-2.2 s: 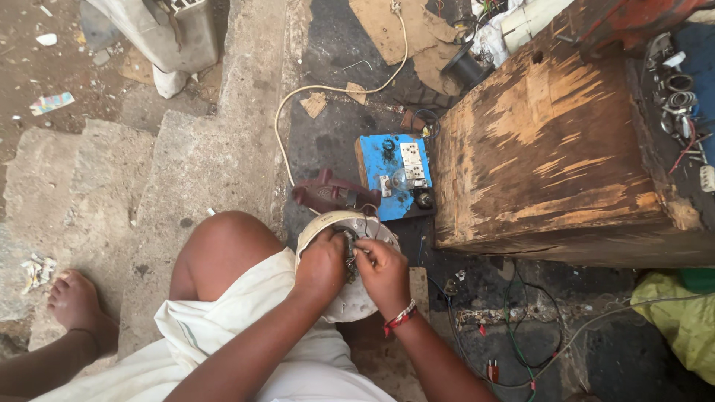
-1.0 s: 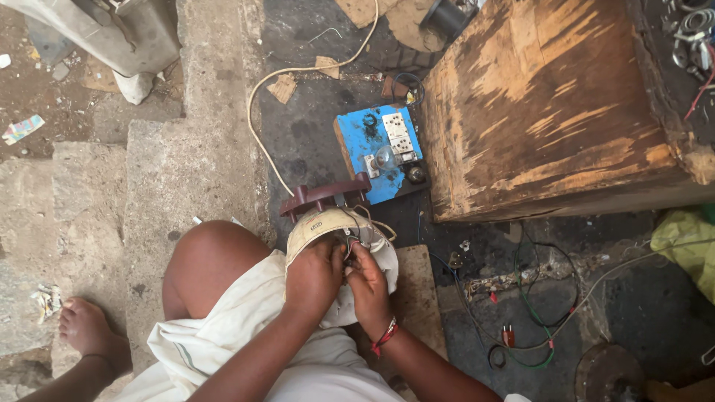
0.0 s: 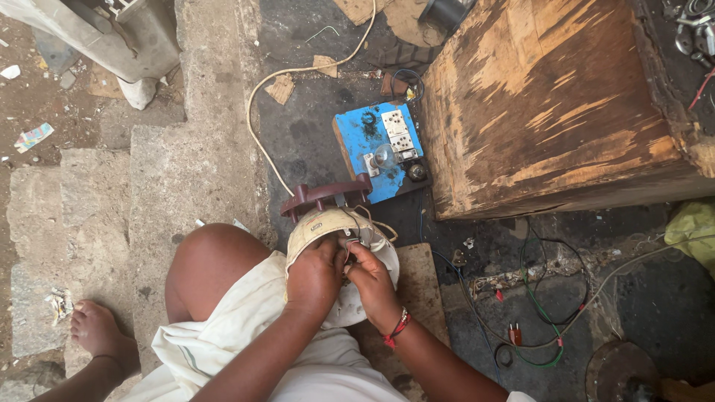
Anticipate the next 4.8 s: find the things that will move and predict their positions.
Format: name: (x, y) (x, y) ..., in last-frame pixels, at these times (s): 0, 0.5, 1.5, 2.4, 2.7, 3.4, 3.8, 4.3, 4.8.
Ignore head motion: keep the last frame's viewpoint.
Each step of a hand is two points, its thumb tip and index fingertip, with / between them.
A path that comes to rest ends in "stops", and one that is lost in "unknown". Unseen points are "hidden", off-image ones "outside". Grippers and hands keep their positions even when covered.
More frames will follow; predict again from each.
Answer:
cream mixer grinder housing with maroon base: (341, 255) (341, 255) (324, 257) (331, 257) stops
left hand: (343, 250)/(336, 243) (339, 253)/(336, 242) (313, 258)/(316, 250) (323, 255)/(324, 246) (323, 256)/(324, 246) (327, 258)/(329, 248) (327, 256)/(331, 242) (323, 256)/(325, 246) (326, 259)/(327, 246)
right hand: (348, 269)/(342, 242) (349, 270)/(344, 246) (330, 272)/(332, 260) (339, 260)/(340, 251) stops

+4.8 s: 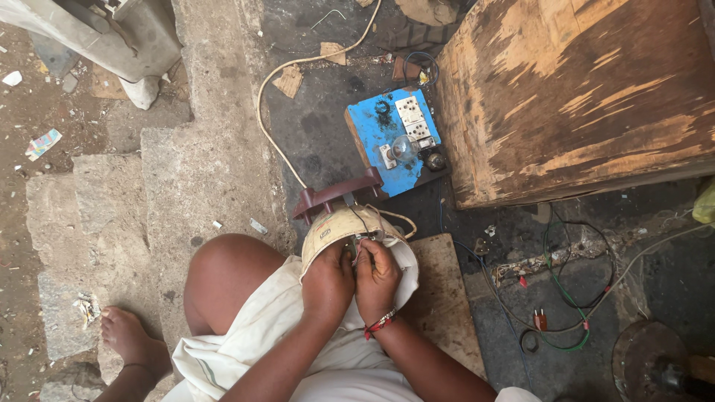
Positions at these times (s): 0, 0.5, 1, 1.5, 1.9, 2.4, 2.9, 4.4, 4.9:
cream mixer grinder housing with maroon base: (356, 250) (358, 250) (359, 250) (359, 251) (359, 250) (359, 250) (358, 251) (373, 239) (363, 218)
left hand: (346, 253)/(346, 240) (348, 252)/(349, 238) (349, 252)/(350, 241) (351, 254)/(352, 241) (350, 254)/(353, 234) (350, 252)/(350, 235) (350, 254)/(349, 237) (361, 240)/(363, 233) unknown
right hand: (363, 250)/(362, 241) (362, 256)/(364, 243) (365, 252)/(366, 243) (365, 251)/(368, 245) (363, 252)/(368, 241) (363, 248)/(366, 241) (363, 252)/(369, 245) (377, 238)/(382, 232) unknown

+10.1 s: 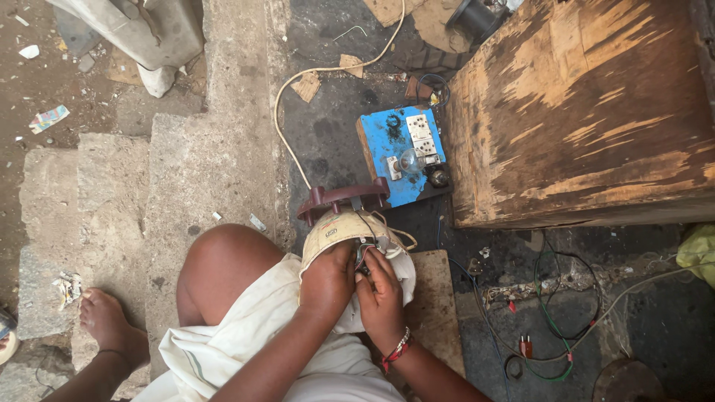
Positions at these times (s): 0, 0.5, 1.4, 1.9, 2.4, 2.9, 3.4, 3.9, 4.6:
right hand: (361, 276)/(365, 251) (359, 274)/(362, 249) (364, 271)/(367, 246) (364, 269)/(367, 245) (369, 269)/(370, 245) (371, 267)/(369, 244) (363, 259)/(365, 236) (364, 267)/(365, 243) (366, 265)/(362, 244)

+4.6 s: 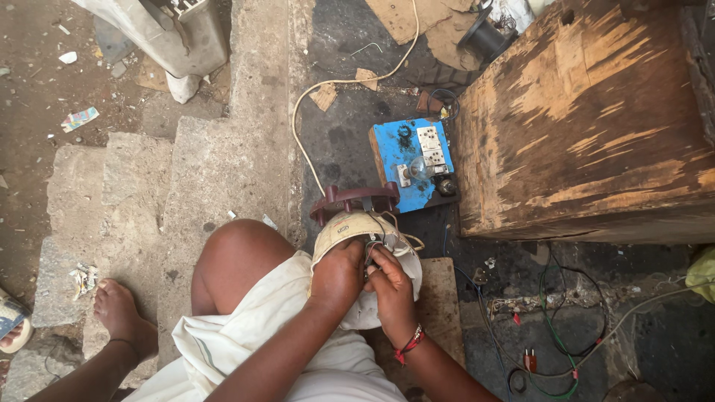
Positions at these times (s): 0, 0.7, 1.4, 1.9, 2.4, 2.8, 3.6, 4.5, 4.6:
cream mixer grinder housing with maroon base: (364, 257) (361, 260) (360, 258) (361, 258) (361, 258) (363, 257) (360, 277) (361, 286) (362, 285)
left hand: (360, 260)/(359, 255) (355, 255)/(355, 246) (352, 255)/(356, 241) (355, 255)/(359, 239) (355, 256)/(359, 240) (356, 255)/(357, 243) (355, 281)/(354, 274) (357, 297)/(357, 287) (357, 296)/(358, 285)
right hand: (372, 271)/(369, 250) (365, 273)/(367, 250) (365, 266)/(363, 248) (368, 265)/(366, 246) (366, 264)/(363, 247) (366, 262)/(364, 246) (367, 291)/(369, 273) (370, 304)/(368, 290) (370, 303)/(368, 289)

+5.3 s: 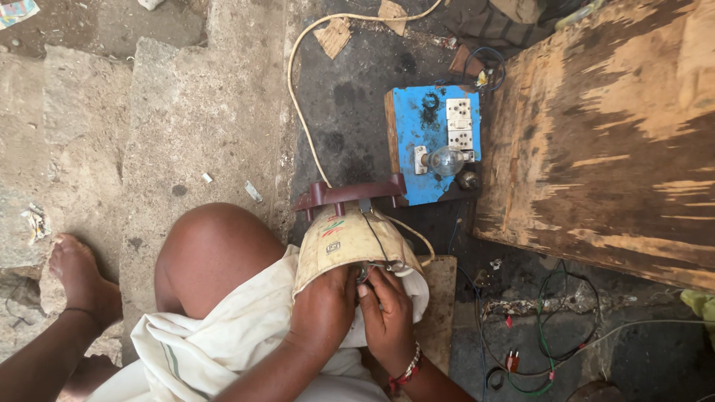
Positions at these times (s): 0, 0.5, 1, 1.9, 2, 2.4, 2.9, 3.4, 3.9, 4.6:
cream mixer grinder housing with maroon base: (357, 266) (363, 253) (368, 251) (370, 244) (370, 244) (370, 239) (369, 234) stops
left hand: (353, 274)/(353, 263) (359, 258)/(356, 247) (363, 256)/(360, 247) (364, 246)/(362, 234) (365, 245)/(361, 235) (367, 241)/(361, 232) (364, 234)/(357, 220) (363, 235)/(354, 219) (363, 231)/(356, 223) (364, 232)/(363, 224)
right hand: (364, 287)/(365, 265) (369, 270)/(373, 248) (379, 270)/(382, 247) (380, 256)/(381, 233) (383, 260)/(386, 234) (377, 255)/(386, 227) (373, 247)/(382, 217) (374, 244)/(384, 212) (375, 240)/(382, 209) (387, 237)/(389, 222)

